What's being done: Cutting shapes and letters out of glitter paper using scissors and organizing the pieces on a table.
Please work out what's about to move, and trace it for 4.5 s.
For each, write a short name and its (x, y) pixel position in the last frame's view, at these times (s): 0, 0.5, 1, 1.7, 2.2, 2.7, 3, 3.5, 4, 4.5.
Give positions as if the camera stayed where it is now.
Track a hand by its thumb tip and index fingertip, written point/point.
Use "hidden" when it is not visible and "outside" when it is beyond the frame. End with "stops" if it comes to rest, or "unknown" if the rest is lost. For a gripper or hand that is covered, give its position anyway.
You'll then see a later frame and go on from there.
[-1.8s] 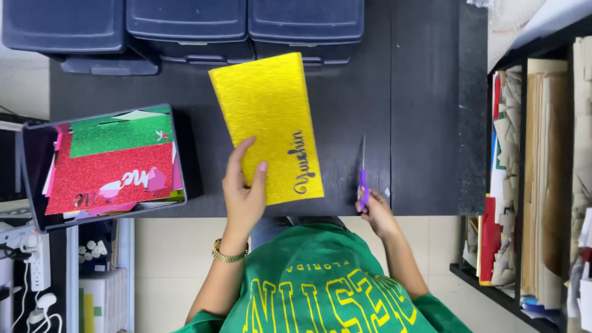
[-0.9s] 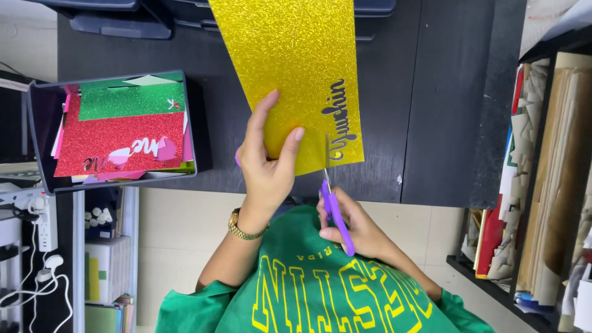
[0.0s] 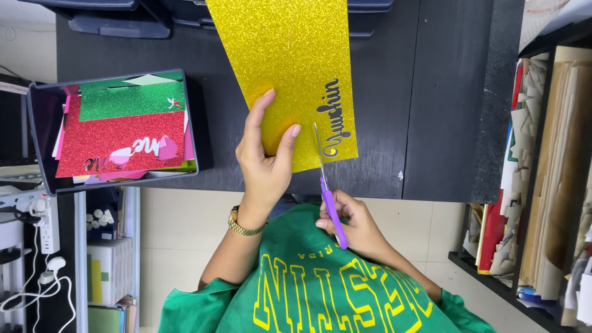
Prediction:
gold glitter sheet: (287, 74) (285, 75) (304, 88) (306, 88) (302, 95) (303, 102) (325, 118) (319, 115) stops
purple-handled scissors: (325, 184) (324, 182) (330, 183) (330, 181) (330, 181) (335, 183) (339, 174) (333, 172) stops
left hand: (290, 124)/(266, 92) (292, 126)/(267, 94) (302, 139)/(281, 105) (305, 140)/(284, 107) (305, 144)/(283, 111) (298, 145)/(289, 112) (317, 161)/(305, 124) (316, 160)/(302, 125) stops
right hand: (314, 224)/(322, 214) (315, 223)/(323, 214) (316, 217)/(324, 207) (317, 213)/(325, 206) (318, 213)/(318, 208) (349, 216)/(338, 228) (334, 208)/(329, 212) (327, 204)/(324, 211) (320, 204)/(323, 212) (321, 203)/(326, 216)

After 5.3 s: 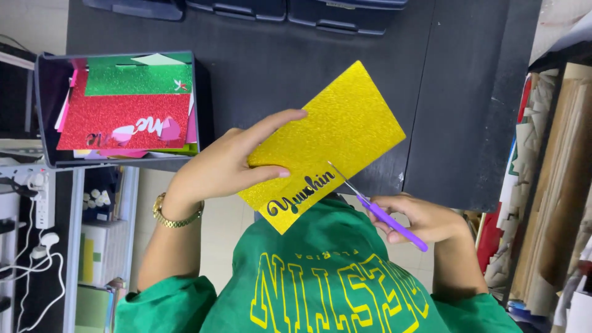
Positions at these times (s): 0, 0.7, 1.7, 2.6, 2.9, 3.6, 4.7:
gold glitter sheet: (324, 139) (328, 136) (330, 131) (332, 138) (331, 140) (311, 90) (333, 132)
purple-handled scissors: (366, 203) (364, 198) (360, 192) (360, 195) (359, 194) (355, 164) (384, 157)
left hand: (286, 179)/(304, 116) (289, 170)/(307, 114) (292, 166)/(310, 110) (295, 170)/(313, 107) (295, 173)/(310, 110) (298, 125)/(295, 74) (327, 160)/(319, 121)
right hand: (385, 242)/(379, 228) (385, 237)/(372, 225) (374, 231)/(368, 219) (372, 236)/(373, 225) (369, 236)/(372, 227) (355, 184)/(360, 190) (327, 169)/(329, 167)

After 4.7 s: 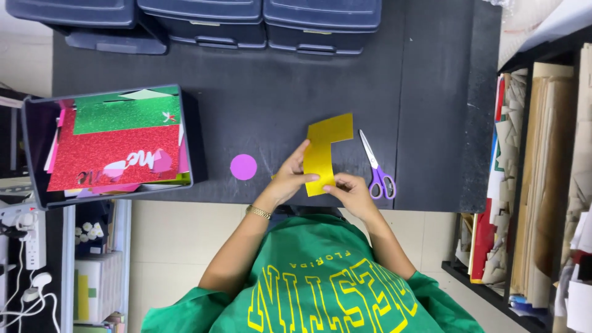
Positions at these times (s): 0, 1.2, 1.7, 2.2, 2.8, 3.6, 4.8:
gold glitter sheet: (322, 150) (241, 103) stops
small gold name cutout: (293, 174) (293, 174) (293, 174) (293, 174) (232, 184) (291, 174) (427, 154)
purple paper circle: (243, 166) (243, 166) (243, 166) (243, 166) (239, 164) (306, 154) (392, 101)
green glitter sheet: (127, 115) (127, 115) (132, 111) (122, 130) (123, 131) (85, 114) (114, 155)
left hand: (319, 177)/(307, 140) (120, 174)/(97, 137) (121, 127)/(121, 108) (118, 139)/(115, 129) (122, 149)/(116, 109) (60, 118)/(62, 109) (99, 169)/(93, 163)
right hand: (320, 186)/(321, 184) (236, 149)/(237, 147) (322, 164)/(328, 158) (317, 171)/(329, 165) (236, 176)/(252, 155) (311, 162)/(322, 154) (402, 113)/(398, 105)

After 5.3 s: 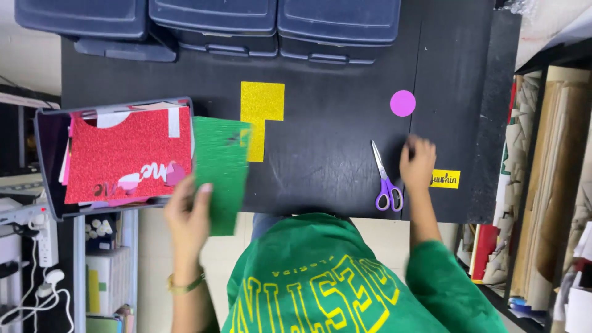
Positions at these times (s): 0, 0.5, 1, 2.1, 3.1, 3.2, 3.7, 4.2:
purple-handled scissors: (384, 179) (381, 186) (362, 226) (341, 218) (341, 212) (341, 212) (344, 219) (361, 224)
green glitter sheet: (220, 174) (295, 180) (300, 177) (301, 189) (305, 188) (305, 188) (305, 187) (339, 219)
left hand: (208, 188)/(203, 175) (285, 175)/(293, 155) (290, 169)/(299, 147) (294, 181)/(303, 161) (295, 184)/(302, 163) (296, 182)/(303, 162) (295, 179)/(303, 155) (338, 208)/(346, 189)
right hand: (406, 144)/(409, 141) (389, 205)/(398, 193) (350, 268)/(346, 221) (334, 254)/(332, 223) (333, 247)/(333, 222) (333, 246)/(333, 222) (338, 257)/(333, 226) (346, 239)/(342, 218)

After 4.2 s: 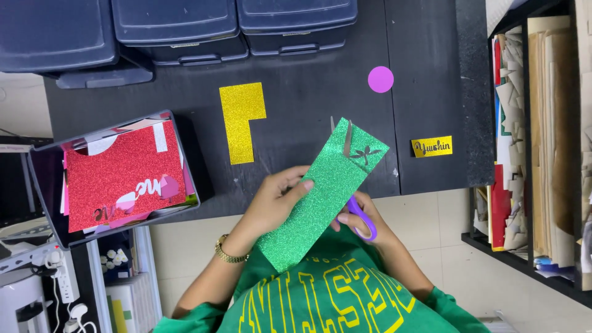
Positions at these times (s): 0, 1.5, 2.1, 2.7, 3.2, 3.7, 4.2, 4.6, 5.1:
purple-handled scissors: (352, 203) (338, 120) (340, 120) (335, 177) (368, 177) (407, 194) (451, 201) (398, 171) (342, 173)
green glitter sheet: (319, 197) (332, 186) (338, 186) (315, 173) (244, 118) (246, 130) stops
small green dragonfly cutout: hidden hidden hidden (332, 142) (332, 142) (346, 147) (433, 148) stops
left hand: (318, 188)/(323, 168) (318, 174)/(315, 171) (322, 173)/(320, 170) (301, 158)/(303, 155) (262, 128)/(240, 106) (349, 160)/(340, 142) (435, 169)/(428, 138) (253, 190)/(250, 184) (108, 224)/(71, 236)
right hand: (337, 220)/(330, 201) (359, 187)/(357, 177) (328, 184)/(330, 174) (323, 185)/(326, 175) (369, 197)/(374, 182) (408, 215)/(414, 200) (444, 223)/(453, 207) (400, 189)/(403, 170) (352, 190)/(346, 169)

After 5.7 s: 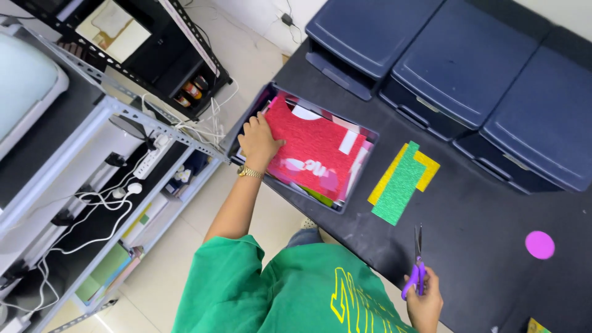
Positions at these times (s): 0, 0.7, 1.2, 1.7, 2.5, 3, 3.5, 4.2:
purple-handled scissors: (418, 264) (399, 204) (433, 204) (461, 226) (385, 266) (379, 258) stops
red glitter sheet: (310, 148) (254, 111) (355, 155) (357, 156) (365, 142) (360, 142) (359, 137) (353, 136)
left hand: (286, 142)/(258, 112) (198, 146)/(199, 114) (283, 202)/(315, 178) (328, 192)/(338, 181) (322, 151)/(347, 126) (314, 157)/(340, 131) (314, 164)/(328, 148) (308, 163)/(329, 136)
right hand: (406, 278)/(422, 267) (376, 219)/(387, 208) (378, 195)/(407, 194) (405, 226)/(439, 217) (383, 313)/(382, 275) (381, 308)/(384, 270) (383, 314)/(382, 272) (385, 316)/(385, 276)

